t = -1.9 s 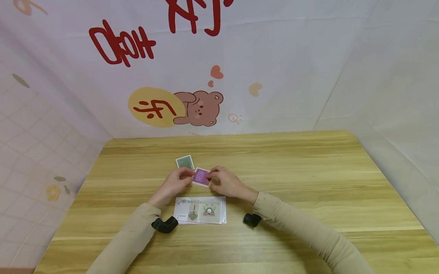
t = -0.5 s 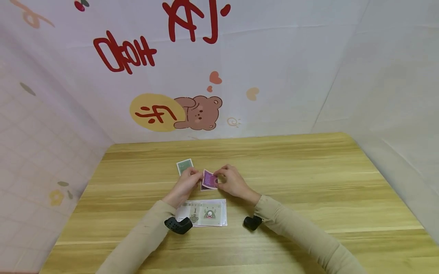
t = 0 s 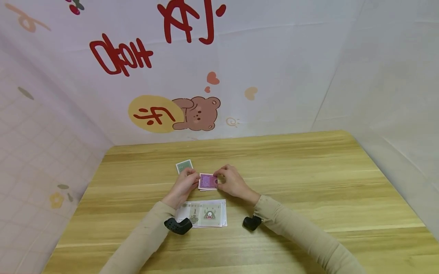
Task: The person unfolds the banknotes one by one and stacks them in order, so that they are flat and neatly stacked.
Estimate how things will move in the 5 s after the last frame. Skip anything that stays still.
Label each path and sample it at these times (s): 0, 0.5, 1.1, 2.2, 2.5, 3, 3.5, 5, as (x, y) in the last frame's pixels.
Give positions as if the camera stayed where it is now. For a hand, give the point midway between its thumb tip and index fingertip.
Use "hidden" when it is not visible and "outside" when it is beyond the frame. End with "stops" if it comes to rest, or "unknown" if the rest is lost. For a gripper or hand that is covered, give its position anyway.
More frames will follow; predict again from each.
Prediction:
purple banknote: (207, 181) (209, 179) (214, 183) (221, 182) (221, 185) (219, 188) (218, 187) (201, 205)
left hand: (198, 176) (203, 177) (215, 179) (222, 182) (221, 182) (219, 184) (219, 182) (183, 202)
right hand: (216, 182) (216, 182) (216, 184) (222, 179) (222, 179) (223, 180) (222, 179) (220, 206)

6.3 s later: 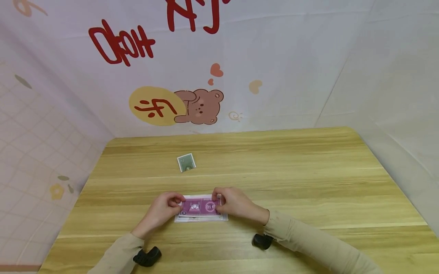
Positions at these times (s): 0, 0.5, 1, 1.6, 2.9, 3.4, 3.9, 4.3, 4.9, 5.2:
green banknote: (187, 162) (187, 162) (187, 162) (186, 163) (189, 172) (190, 173) (196, 175) (200, 175) (208, 172) (209, 168)
left hand: (182, 206) (183, 198) (178, 176) (175, 159) (184, 166) (186, 167) (194, 166) (198, 169) (194, 170) (194, 171)
right hand: (215, 207) (213, 201) (207, 186) (195, 169) (197, 174) (198, 175) (197, 166) (203, 168) (218, 165) (220, 163)

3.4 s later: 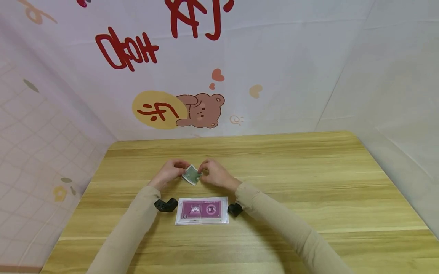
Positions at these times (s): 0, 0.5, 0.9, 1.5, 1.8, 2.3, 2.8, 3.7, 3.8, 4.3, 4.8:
green banknote: (191, 175) (197, 177) (201, 178) (209, 174) (210, 171) (211, 170) (209, 172) (205, 185) (205, 188) (202, 201) (201, 207)
left hand: (187, 169) (195, 168) (199, 171) (195, 173) (195, 174) (194, 173) (192, 173) (186, 182) (186, 185) (183, 198) (183, 205)
right hand: (199, 177) (198, 169) (204, 170) (219, 167) (221, 165) (223, 165) (223, 168) (222, 184) (222, 188) (220, 200) (219, 206)

